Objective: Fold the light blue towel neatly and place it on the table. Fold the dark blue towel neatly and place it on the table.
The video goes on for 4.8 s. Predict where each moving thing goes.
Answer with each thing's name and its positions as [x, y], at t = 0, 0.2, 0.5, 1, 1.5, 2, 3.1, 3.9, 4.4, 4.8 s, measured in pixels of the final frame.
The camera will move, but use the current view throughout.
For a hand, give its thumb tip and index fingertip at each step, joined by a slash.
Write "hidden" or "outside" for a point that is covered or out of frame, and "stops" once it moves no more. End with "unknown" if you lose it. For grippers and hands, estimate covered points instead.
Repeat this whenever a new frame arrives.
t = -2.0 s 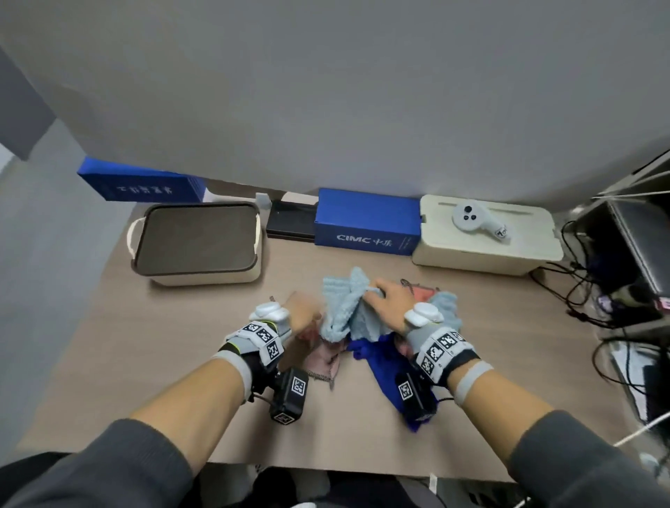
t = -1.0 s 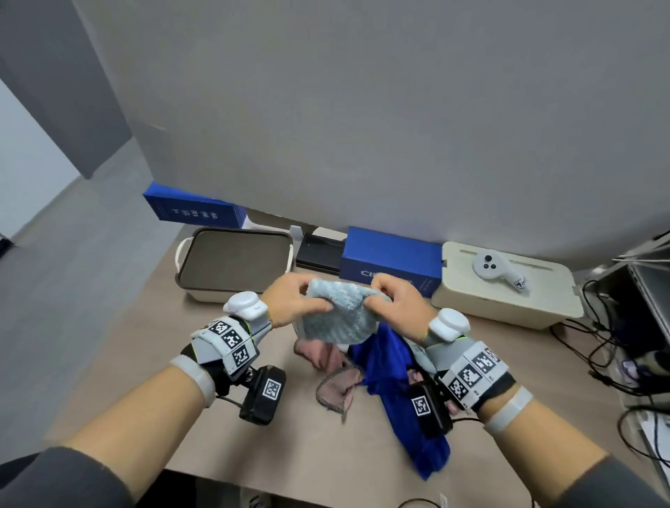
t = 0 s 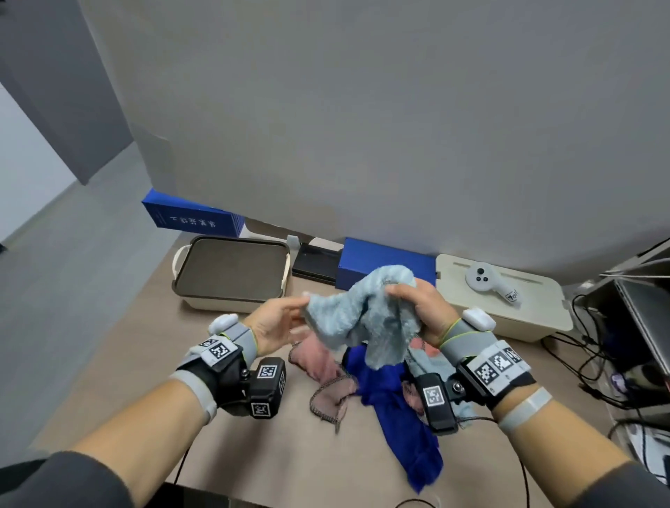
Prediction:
light blue striped towel: [366, 312] [337, 312] [307, 327] [304, 342] [332, 349] [341, 330] [238, 354] [174, 355] [186, 363] [186, 363]
dark blue towel with black trim: [377, 379] [377, 379] [377, 379] [377, 379] [377, 379] [377, 379] [377, 379] [377, 379] [350, 358] [366, 355]
left hand: [314, 300]/[316, 306] [295, 290]/[292, 290] [228, 266]/[247, 288] [254, 319]/[252, 308] [274, 326]/[275, 326] [284, 322]/[275, 318] [258, 364]/[263, 344] [197, 359]/[196, 341] [235, 353]/[233, 337] [324, 360]/[329, 348]
right hand: [386, 284]/[378, 285] [369, 284]/[359, 296] [367, 268]/[343, 280] [371, 326]/[370, 313] [408, 336]/[398, 331] [411, 324]/[409, 321] [289, 336]/[277, 327] [261, 358]/[257, 361] [372, 369]/[394, 355] [397, 361]/[400, 359]

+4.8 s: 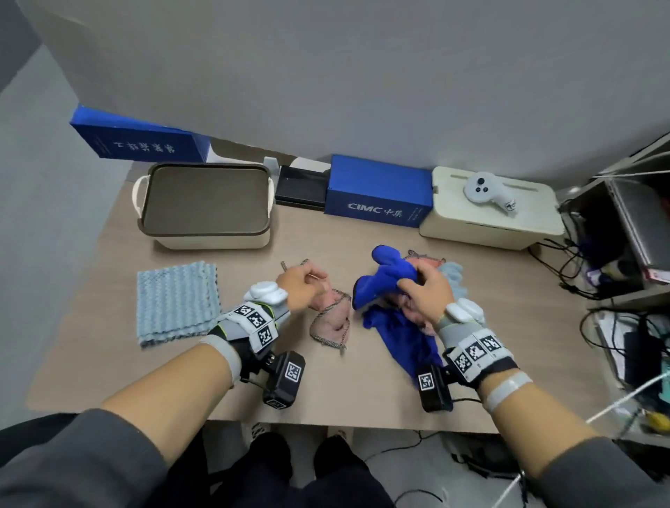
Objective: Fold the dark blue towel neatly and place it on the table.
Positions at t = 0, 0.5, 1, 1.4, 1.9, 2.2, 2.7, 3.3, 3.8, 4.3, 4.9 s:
dark blue towel with black trim: [383, 277] [424, 297] [352, 340] [272, 345] [295, 321] [296, 318] [309, 322] [326, 303] [331, 289] [338, 290] [306, 302]
left hand: [325, 288]/[328, 276] [375, 277]/[373, 263] [298, 265]/[307, 253] [228, 308]/[228, 294] [225, 246]/[225, 253] [230, 229]/[242, 235] [235, 269]/[242, 266] [256, 273]/[261, 258] [261, 261]/[251, 260] [261, 244]/[254, 250] [288, 244]/[291, 260]
right hand: [401, 281]/[404, 278] [397, 307]/[415, 303] [356, 299]/[354, 287] [339, 293]/[346, 288] [377, 253]/[384, 260] [392, 236]/[367, 274] [393, 283]/[376, 273] [414, 279]/[391, 270] [413, 270]/[425, 273] [410, 246]/[413, 260] [321, 270]/[317, 264]

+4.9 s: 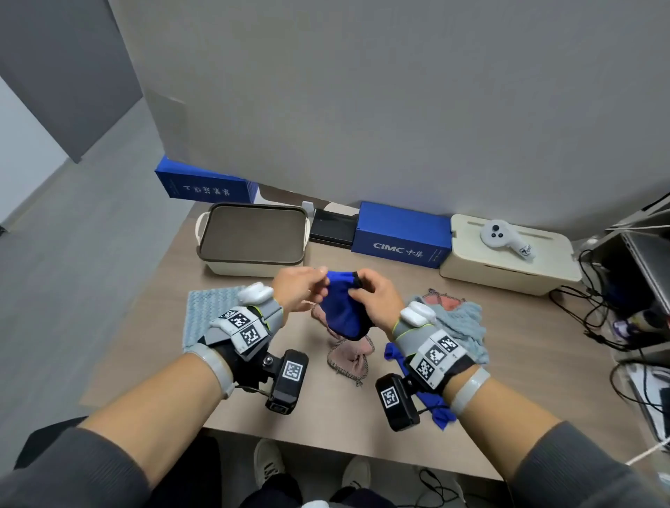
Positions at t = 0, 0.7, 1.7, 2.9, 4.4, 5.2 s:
dark blue towel with black trim: [344, 305] [255, 319] [292, 292] [391, 293] stops
plain dark blue towel: [431, 400] [431, 400] [398, 353] [414, 339] [411, 306] [414, 305]
pink cloth with gray trim: [444, 302] [444, 302] [444, 302] [469, 324] [553, 348] [553, 348]
left hand: [326, 268]/[328, 282] [267, 322]/[259, 325] [311, 323]/[310, 307] [400, 320]/[413, 315] [424, 291]/[420, 286] [389, 281]/[391, 272]
right hand: [352, 293]/[350, 287] [316, 317]/[312, 317] [393, 336]/[393, 327] [459, 325]/[454, 326] [414, 312]/[410, 297] [471, 302]/[478, 300]

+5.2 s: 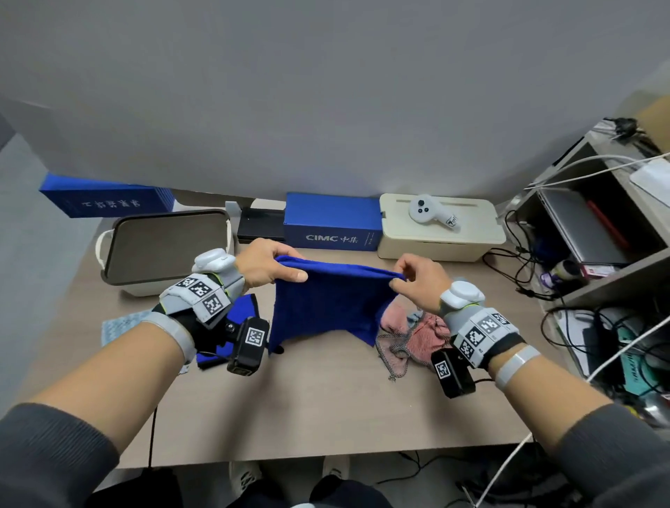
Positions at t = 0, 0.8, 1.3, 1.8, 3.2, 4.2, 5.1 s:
plain dark blue towel: [330, 301] [335, 265] [324, 309] [320, 323] [320, 313] [297, 313] [294, 314]
left hand: [305, 279]/[306, 269] [268, 215]/[278, 215] [272, 304]/[273, 307] [268, 309]/[267, 313] [269, 294]/[266, 284] [289, 301]/[281, 308] [276, 336]/[262, 312]
right hand: [394, 284]/[400, 281] [406, 248]/[415, 243] [394, 331]/[394, 322] [380, 320]/[377, 316] [358, 295]/[363, 291] [323, 293]/[318, 285] [310, 324]/[318, 323]

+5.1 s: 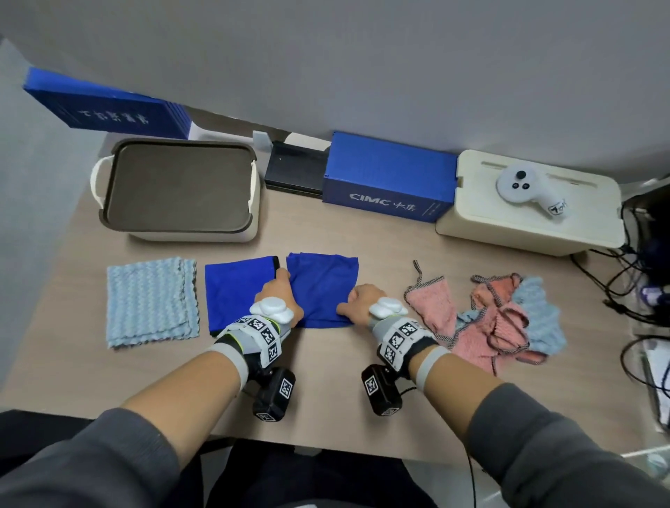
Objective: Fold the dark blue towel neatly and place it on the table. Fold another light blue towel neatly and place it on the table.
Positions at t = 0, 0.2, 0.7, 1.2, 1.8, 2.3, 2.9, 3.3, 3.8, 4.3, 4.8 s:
plain dark blue towel: [322, 289] [333, 289] [251, 324] [213, 309] [219, 291] [218, 304] [241, 287] [256, 294] stops
light blue striped towel: [537, 315] [537, 315] [537, 315] [537, 315] [537, 315] [537, 315] [537, 315] [537, 315] [561, 312] [480, 296] [382, 304]
left hand: [299, 314]/[286, 281] [310, 300]/[285, 263] [268, 316]/[251, 305] [214, 291]/[215, 291] [228, 291]/[209, 278] [217, 303]/[202, 296] [251, 283]/[240, 256] [293, 293]/[278, 266] [386, 292]/[387, 284] [488, 305]/[478, 278] [358, 292]/[348, 286]
right hand: [340, 308]/[350, 308] [349, 291]/[363, 283] [313, 285]/[302, 279] [270, 274]/[271, 274] [262, 293]/[287, 275] [265, 298]/[288, 285] [316, 285]/[316, 283] [499, 297]/[511, 294] [574, 308]/[574, 319] [493, 287]/[517, 268] [426, 300]/[437, 297]

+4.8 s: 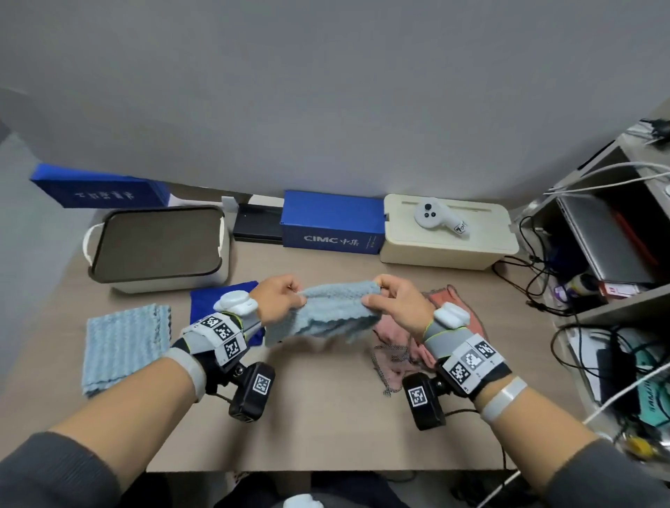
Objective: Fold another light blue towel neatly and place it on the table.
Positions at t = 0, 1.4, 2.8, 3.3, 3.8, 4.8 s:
light blue striped towel: [329, 310] [305, 317] [318, 348] [324, 357] [321, 380] [324, 364]
left hand: [310, 304]/[302, 302] [271, 272]/[284, 243] [247, 303]/[251, 303] [263, 311]/[266, 306] [251, 401]/[257, 396] [264, 347]/[257, 343]
right hand: [360, 300]/[369, 297] [355, 306]/[378, 335] [376, 323]/[374, 317] [388, 319]/[386, 315] [384, 411]/[379, 413] [384, 356]/[388, 353]

